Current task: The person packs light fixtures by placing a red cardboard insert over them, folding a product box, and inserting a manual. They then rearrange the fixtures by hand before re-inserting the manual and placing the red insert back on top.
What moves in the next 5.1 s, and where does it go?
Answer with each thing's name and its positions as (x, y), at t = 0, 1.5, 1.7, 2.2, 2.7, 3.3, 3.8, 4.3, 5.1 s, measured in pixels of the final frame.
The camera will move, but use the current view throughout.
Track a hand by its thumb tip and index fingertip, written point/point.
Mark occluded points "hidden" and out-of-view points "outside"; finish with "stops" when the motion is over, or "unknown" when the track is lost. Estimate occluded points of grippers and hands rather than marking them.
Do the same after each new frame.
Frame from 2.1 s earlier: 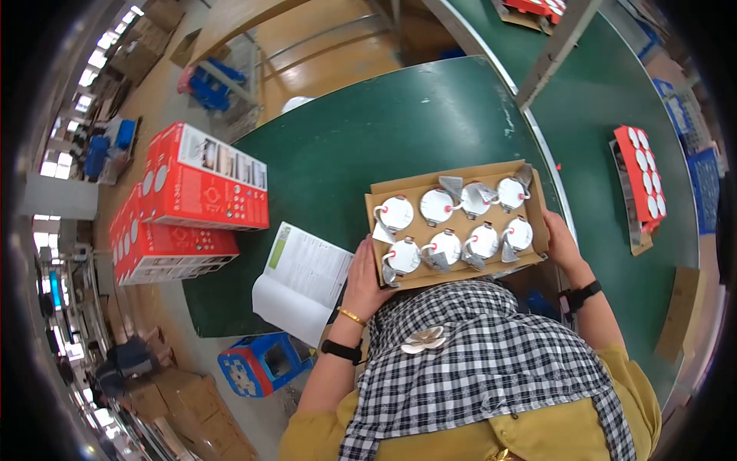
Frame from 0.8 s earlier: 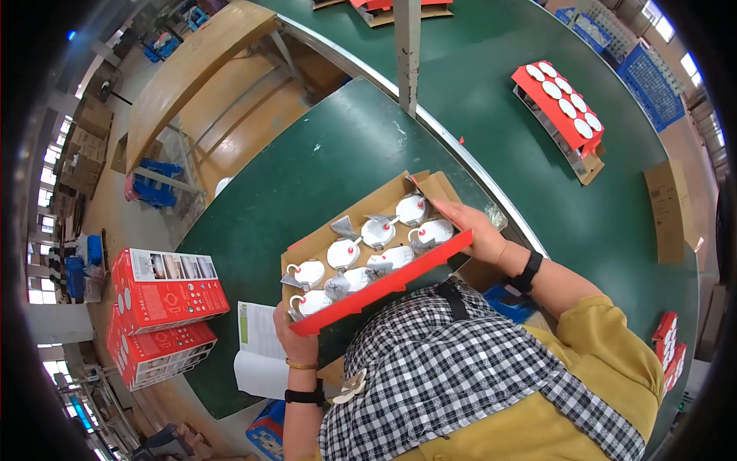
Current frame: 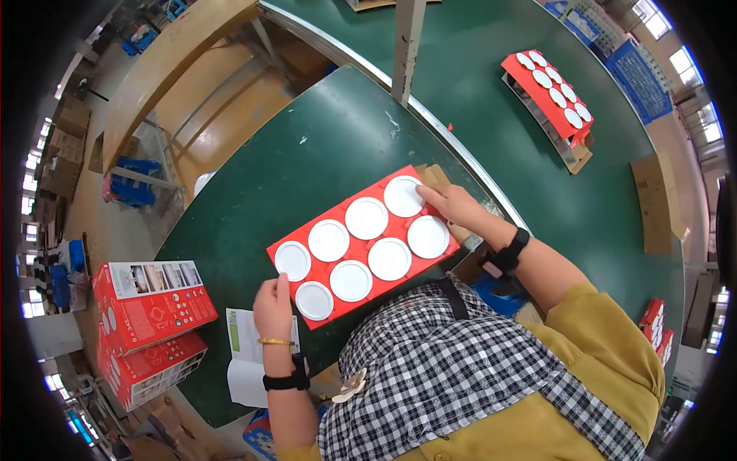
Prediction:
red cardboard insert with eight white light fixtures: (363, 244) (357, 250) (356, 251) (353, 251) (379, 249) (388, 221) (427, 173) (481, 157) (490, 168)
red Xanlite product box: (438, 180) (438, 180) (438, 180) (438, 180) (438, 180) (438, 180) (438, 180) (358, 266) (343, 230)
left hand: (287, 276)/(285, 291) (267, 288)/(256, 276) (276, 288)/(280, 278) (275, 287)/(277, 272) (287, 276)/(291, 258) (263, 253)/(277, 224) (330, 232)/(320, 208) (331, 257)/(316, 232) (404, 282)/(417, 235)
right hand: (418, 189)/(430, 206) (447, 220)/(443, 214) (427, 203)/(427, 203) (418, 203)/(416, 213) (452, 237)/(441, 217) (478, 205)/(455, 187) (546, 199)/(529, 191) (572, 202)/(559, 187) (568, 216)/(556, 201)

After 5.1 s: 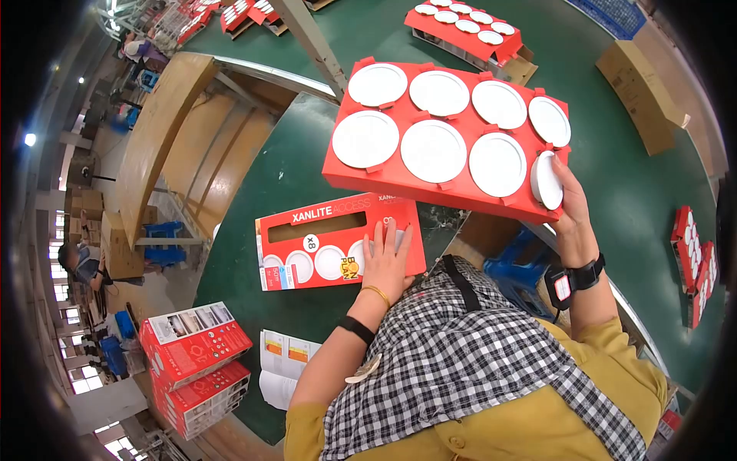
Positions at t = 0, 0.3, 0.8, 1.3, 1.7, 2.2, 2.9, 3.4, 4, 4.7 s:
red cardboard insert with eight white light fixtures: (451, 136) (454, 135) (418, 135) (428, 140) (442, 169) (447, 174) (467, 226) (469, 221) (466, 223) (461, 222)
red Xanlite product box: (336, 242) (298, 242) (263, 241) (264, 228) (271, 220) (275, 227) (326, 230) (304, 236) (299, 237) (301, 241)
left hand: (410, 277)/(407, 227) (353, 241)/(345, 225) (260, 263)/(266, 243) (270, 229)/(286, 210) (302, 219)/(307, 204) (313, 219)/(307, 200) (400, 225)/(359, 179) (402, 193)/(390, 180) (365, 192)/(366, 177) (377, 177)/(366, 185)
right hand: (553, 158)/(538, 146) (554, 160)/(539, 149) (532, 143)/(512, 133) (532, 165)/(517, 140) (539, 187)/(526, 158) (537, 195)/(527, 165) (527, 236)/(516, 214) (526, 230)/(523, 212) (525, 234)/(519, 210) (528, 225)/(516, 201)

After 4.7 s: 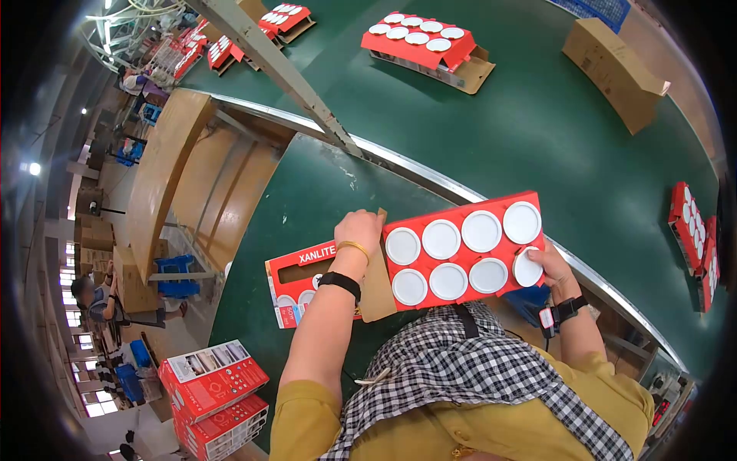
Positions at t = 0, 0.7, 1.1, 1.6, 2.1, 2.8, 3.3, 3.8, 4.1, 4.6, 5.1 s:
red cardboard insert with eight white light fixtures: (464, 255) (463, 255) (460, 256) (460, 257) (459, 257) (472, 182) (447, 191) (482, 192) (487, 184) (460, 181) (388, 212)
red Xanlite product box: (313, 282) (309, 278) (306, 276) (309, 274) (314, 282) (314, 282) (314, 282) (337, 258) (343, 281) (353, 262) (353, 262)
white paper manual: hidden hidden hidden hidden hidden (291, 419) (273, 409) (306, 394) (306, 394) (306, 394) (333, 394)
left hand: (380, 218)/(371, 225) (379, 217)/(372, 226) (381, 218)/(373, 227) (381, 214)/(375, 223) (380, 206)/(379, 194) (331, 404)/(310, 413) (343, 346)/(315, 323) (368, 307)/(359, 264) (354, 285)/(353, 273) (275, 302)/(261, 288) (340, 392)/(308, 374)
right hand: (528, 252)/(517, 227) (526, 247)/(513, 224) (521, 248)/(510, 227) (517, 254)/(508, 236) (516, 252)/(504, 234) (556, 202)/(545, 196) (540, 209)/(527, 199) (563, 220)/(552, 210) (570, 219)/(557, 209) (553, 208)/(538, 202) (483, 210)/(467, 205)

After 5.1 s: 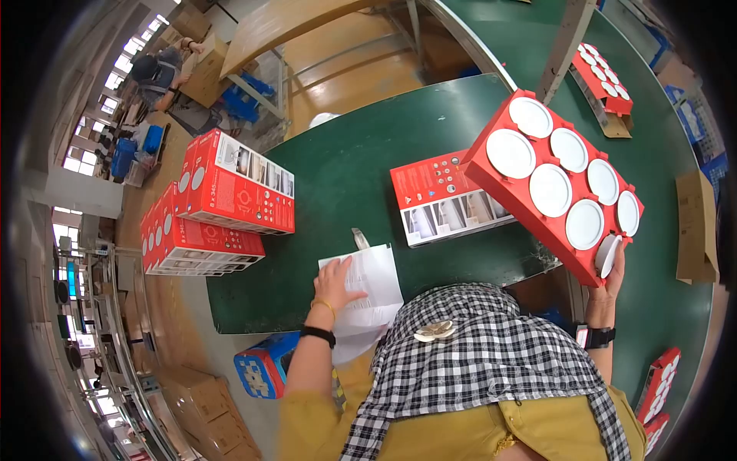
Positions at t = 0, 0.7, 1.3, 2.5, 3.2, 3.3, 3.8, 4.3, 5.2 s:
red cardboard insert with eight white light fixtures: (557, 184) (536, 199) (548, 164) (478, 175) (475, 176) (478, 178) (569, 188) (621, 172) (621, 147)
red Xanlite product box: (449, 198) (449, 198) (449, 198) (425, 251) (427, 247) (438, 243) (520, 232) (593, 177) (599, 157)
white paper manual: (363, 294) (350, 274) (448, 192) (436, 229) (433, 233) (434, 231) (525, 212) hidden hidden
left hand: (362, 297)/(348, 257) (326, 255)/(329, 250) (448, 220)/(460, 207) (405, 211)/(400, 198) (398, 207)/(395, 200) (403, 200)/(405, 193) (499, 177)/(487, 171) (451, 211)/(440, 207) (221, 217)/(189, 205)
right hand: (619, 242)/(610, 229) (599, 271)/(592, 258) (616, 227)/(606, 217) (524, 178)/(534, 162) (529, 181)/(531, 174) (531, 181)/(524, 174) (602, 220)/(597, 212) (640, 209)/(636, 207) (372, 259)/(359, 247)

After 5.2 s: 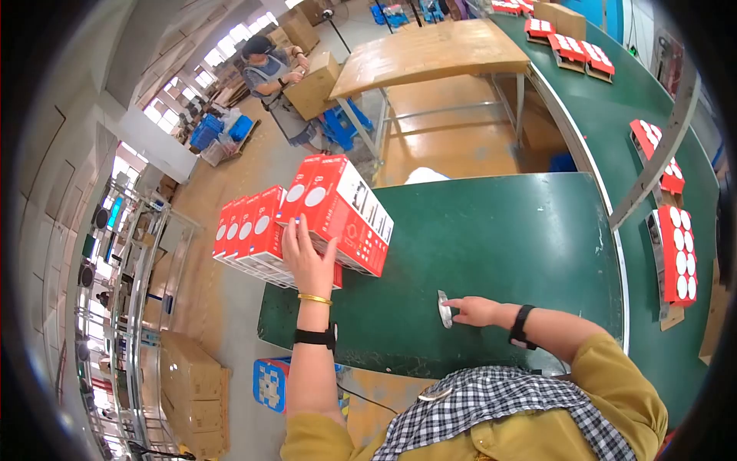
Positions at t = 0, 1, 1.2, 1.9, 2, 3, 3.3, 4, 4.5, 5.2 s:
small metal knife: (444, 309) (590, 309) (606, 307) (608, 309) (608, 309) (606, 306) (604, 307) (618, 311) (600, 328) (592, 336)
red Xanlite product box: (349, 217) (553, 260) (561, 270) (554, 277) (553, 277) (553, 274) (551, 272) (544, 264) (556, 289) (563, 296)
left hand: (333, 240)/(304, 216) (552, 315)/(540, 269) (563, 325)/(559, 279) (565, 335)/(567, 295) (565, 336)/(568, 296) (568, 338)/(572, 301) (565, 338)/(569, 300) (548, 320)/(547, 264) (552, 345)/(554, 290) (555, 349)/(563, 299)
right hand: (455, 320)/(445, 306) (598, 317)/(591, 315) (614, 313)/(604, 316) (621, 315)/(608, 325) (621, 315)/(609, 326) (618, 311)/(605, 322) (618, 311)/(604, 322) (627, 325)/(620, 318) (614, 334)/(608, 338) (601, 349)/(595, 357)

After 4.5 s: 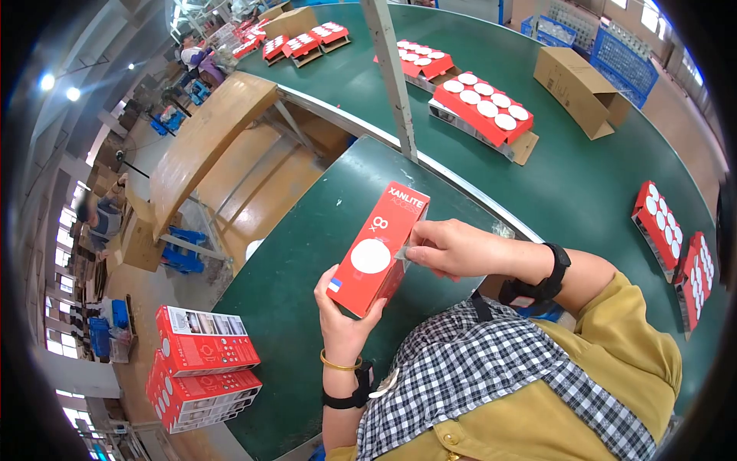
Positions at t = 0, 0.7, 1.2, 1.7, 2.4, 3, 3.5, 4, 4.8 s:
small metal knife: (403, 254) (404, 267) (380, 226) (387, 240) (410, 172) (482, 253) (474, 234) (486, 250) (498, 252)
red Xanlite product box: (379, 249) (387, 254) (362, 259) (353, 256) (384, 229) (407, 274) (405, 270) (409, 279) (417, 273)
left hand: (382, 301)/(333, 267) (385, 303)/(339, 269) (316, 269)/(299, 240) (357, 278)/(352, 264) (364, 289)/(337, 276) (388, 301)/(362, 289) (397, 310)/(363, 300) (402, 317)/(370, 302) (403, 313)/(369, 297)
right hand: (410, 249)/(420, 253) (413, 270)/(425, 277) (385, 238)/(366, 229) (386, 253)/(366, 232) (411, 187)/(405, 168) (475, 265)/(468, 250) (472, 252)/(466, 231) (483, 269)/(475, 260) (499, 279)/(492, 274)

